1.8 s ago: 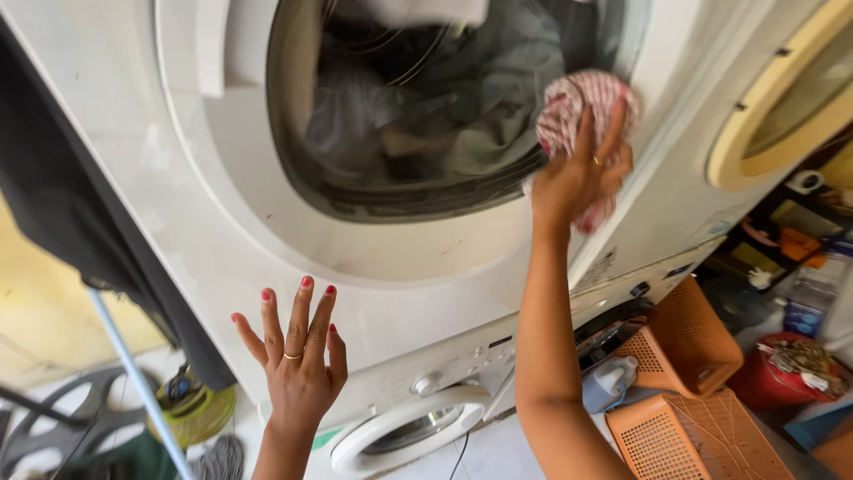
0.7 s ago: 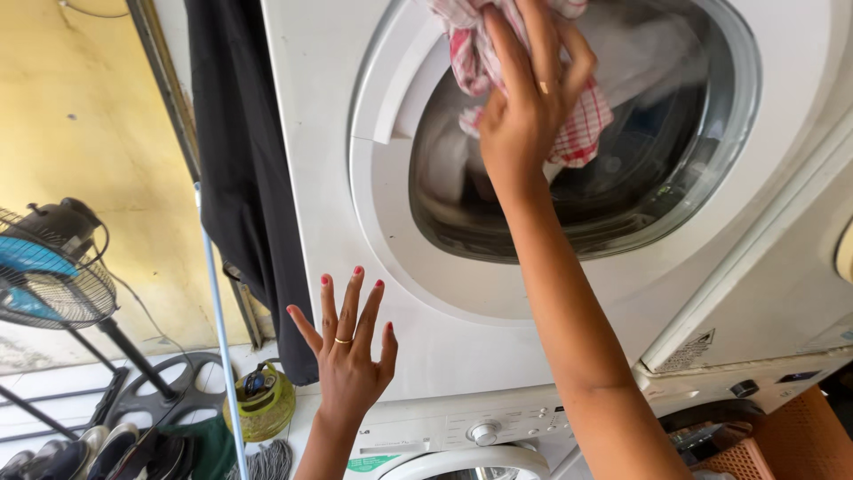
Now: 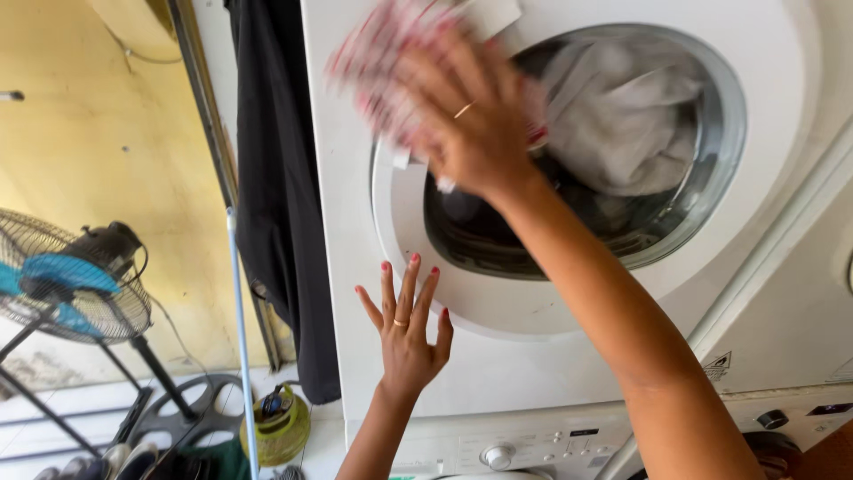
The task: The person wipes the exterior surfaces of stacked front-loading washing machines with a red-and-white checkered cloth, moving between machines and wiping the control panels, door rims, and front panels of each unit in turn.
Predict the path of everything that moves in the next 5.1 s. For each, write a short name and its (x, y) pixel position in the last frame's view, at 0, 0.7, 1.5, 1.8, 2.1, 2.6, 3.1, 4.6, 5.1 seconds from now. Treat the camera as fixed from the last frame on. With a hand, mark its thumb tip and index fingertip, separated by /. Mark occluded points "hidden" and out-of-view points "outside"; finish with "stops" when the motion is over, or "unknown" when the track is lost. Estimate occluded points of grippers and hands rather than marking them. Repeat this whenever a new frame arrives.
red-and-white checkered cloth: (424, 80) (735, 87) (374, 241) (418, 394) (485, 378) (580, 371) (564, 393) (501, 432) (483, 438)
left hand: (437, 309)/(433, 271) (452, 325)/(455, 289) (393, 359)/(365, 332) (319, 435)/(298, 396) (293, 415)/(274, 391) (430, 401)/(409, 367) (470, 425)/(469, 401) outside outside
right hand: (437, 117)/(434, 76) (723, 79)/(791, 36) (374, 271)/(343, 250) (401, 415)/(377, 405) (470, 391)/(453, 380) (574, 375)/(594, 356) (552, 395)/(551, 378) (492, 448)/(475, 440) (469, 453)/(450, 439)

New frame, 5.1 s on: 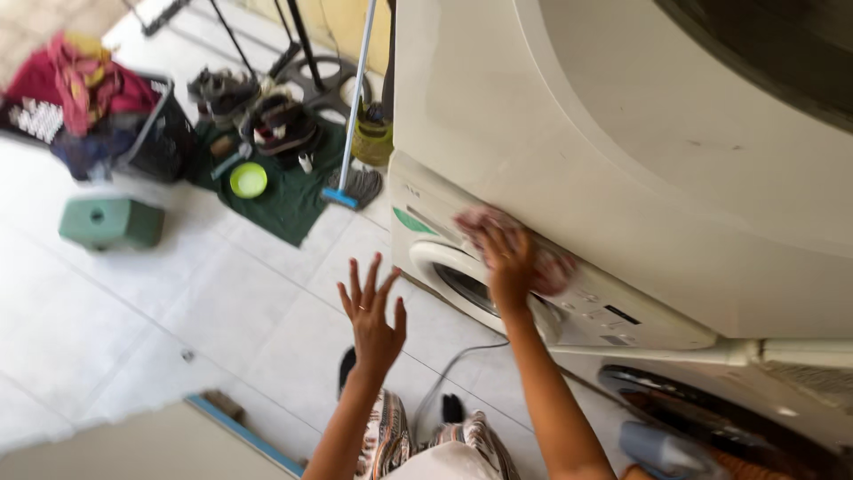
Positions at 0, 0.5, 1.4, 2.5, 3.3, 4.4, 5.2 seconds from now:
red-and-white checkered cloth: (513, 248) (543, 310) (651, 329) (472, 218) (551, 233) (470, 258) (509, 212)
left hand: (397, 302)/(398, 272) (401, 271)/(417, 243) (445, 254)/(450, 237) (408, 251)/(411, 237) (426, 242)/(429, 225) (393, 238)/(390, 223) (421, 239)/(420, 221)
right hand: (492, 250)/(482, 228) (531, 295)/(534, 276) (613, 328)/(649, 320) (457, 226)/(434, 204) (538, 242)/(517, 224) (452, 238)/(459, 218) (484, 192)/(491, 174)

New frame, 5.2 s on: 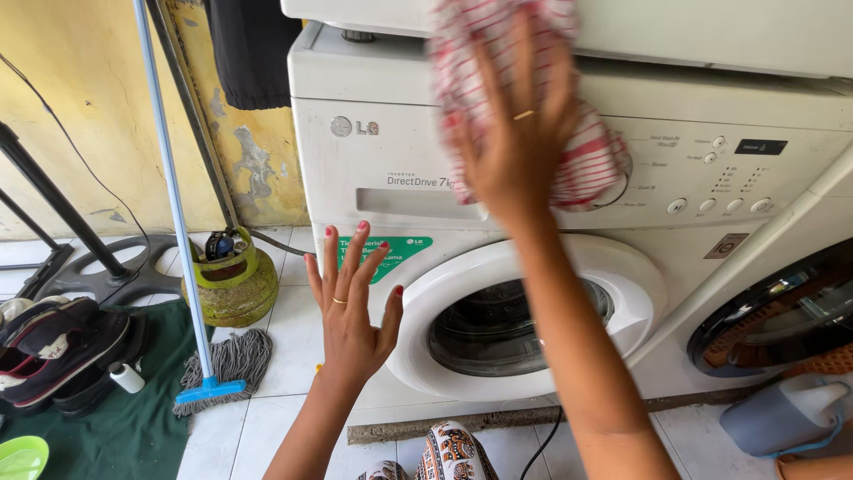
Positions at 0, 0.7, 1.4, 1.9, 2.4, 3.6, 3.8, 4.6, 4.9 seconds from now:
red-and-white checkered cloth: (520, 113) (411, 250) (711, 233) (792, 193) (653, 264) (592, 258) (424, 292) (386, 350) (574, 245)
left hand: (395, 289)/(382, 249) (411, 311)/(399, 279) (503, 297)/(515, 262) (488, 300)/(498, 265) (495, 315)/(502, 282) (368, 353)/(364, 320) (383, 362)/(379, 330) (351, 387)/(348, 352) (401, 364)/(389, 327)
right hand: (461, 124)/(468, 61) (384, 277)/(365, 246) (708, 243)/(724, 220) (796, 180)/outside (641, 278)/(650, 263) (563, 285)/(589, 258) (416, 310)/(411, 290) (375, 370)/(362, 363) (585, 281)/(594, 256)

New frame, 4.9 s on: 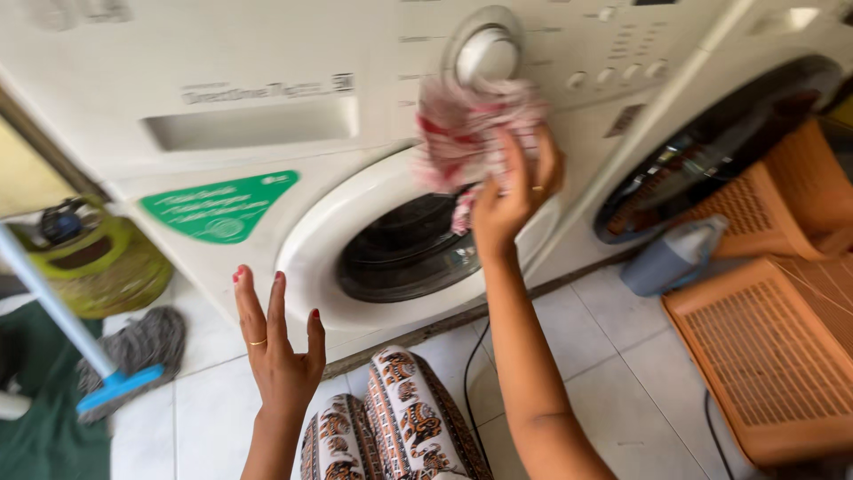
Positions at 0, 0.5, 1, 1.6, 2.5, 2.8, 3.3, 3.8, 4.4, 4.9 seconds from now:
red-and-white checkered cloth: (477, 140) (528, 193) (553, 233) (523, 219) (494, 299) (367, 292) (437, 245) (430, 213) (383, 328) (369, 351)
left hand: (313, 311)/(284, 276) (366, 290)/(317, 249) (367, 285)/(305, 254) (357, 293)/(307, 251) (343, 290)/(320, 251) (342, 291)/(330, 254) (338, 287)/(338, 252) (354, 314)/(326, 254) (258, 342)/(236, 282) (343, 306)/(324, 279)
right hand: (493, 178)/(499, 148) (511, 204)/(545, 192) (558, 219)/(578, 205) (497, 226)/(504, 215) (463, 286)/(458, 272) (350, 302)/(351, 281) (422, 247)/(436, 227) (391, 220)/(433, 201) (358, 347)/(339, 338) (326, 358)/(313, 338)

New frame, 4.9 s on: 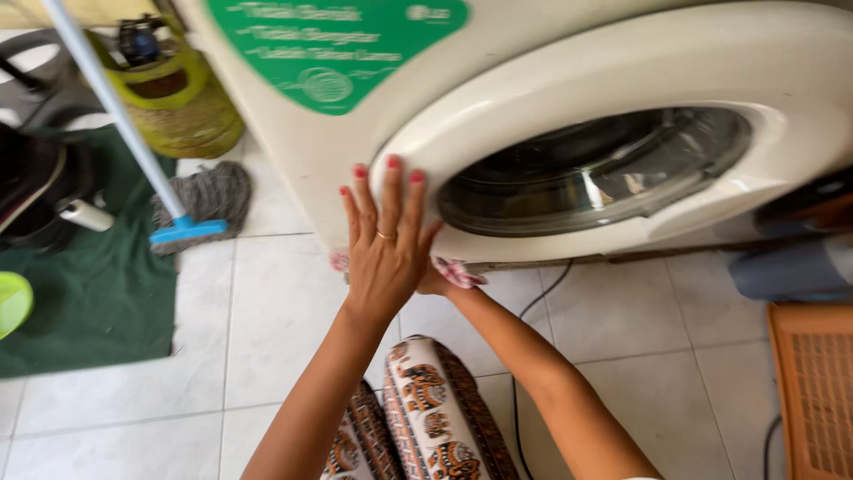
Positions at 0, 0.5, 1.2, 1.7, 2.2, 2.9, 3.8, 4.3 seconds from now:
red-and-white checkered cloth: (433, 271) (637, 254) (806, 155) (487, 108) (702, 211) (575, 293) (686, 193) (444, 201)
left hand: (427, 220)/(415, 182) (405, 207)/(357, 184) (429, 177)/(390, 136) (430, 182)/(403, 131) (434, 182)/(413, 134) (431, 184)/(405, 142) (409, 205)/(371, 166) (412, 199)/(392, 155)
right hand: (386, 264)/(378, 239) (679, 218)/(702, 205) (830, 132)/outside (515, 130)/(514, 115) (690, 171)/(788, 165) (622, 232)/(640, 233) (638, 203)/(636, 192) (456, 183)/(470, 167)

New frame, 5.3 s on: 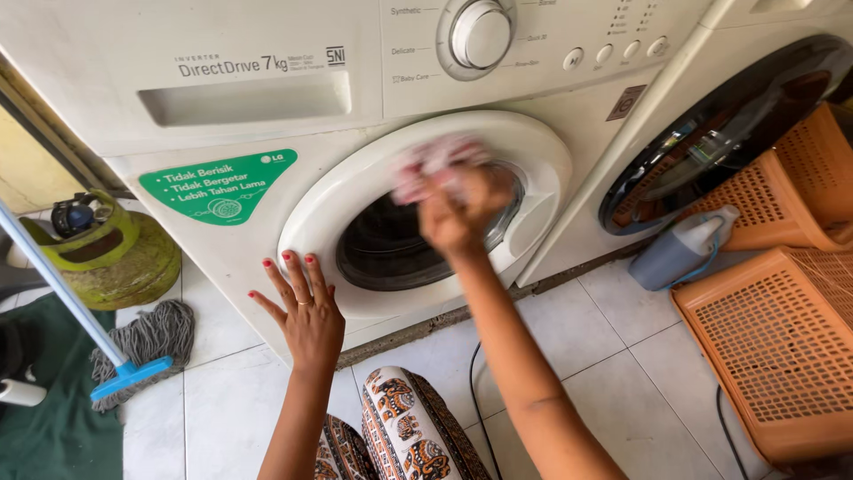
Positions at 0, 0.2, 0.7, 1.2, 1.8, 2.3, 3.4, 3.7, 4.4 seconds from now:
red-and-white checkered cloth: (440, 171) (553, 177) (304, 276) (311, 284) (338, 168) (548, 200) (493, 289) (514, 247) (394, 356)
left hand: (331, 277)/(309, 243) (328, 277)/(310, 241) (264, 342)/(290, 336) (261, 347)/(274, 341) (352, 244)/(349, 223) (337, 246)/(354, 217) (334, 248)/(347, 220) (335, 250)/(346, 226) (336, 253)/(353, 227)
right hand: (442, 189)/(446, 173) (568, 154)/(600, 125) (302, 280)/(278, 278) (273, 312)/(256, 305) (316, 197)/(332, 174) (573, 165)/(583, 154) (526, 245)/(539, 243) (525, 232)/(555, 222) (393, 317)/(410, 304)

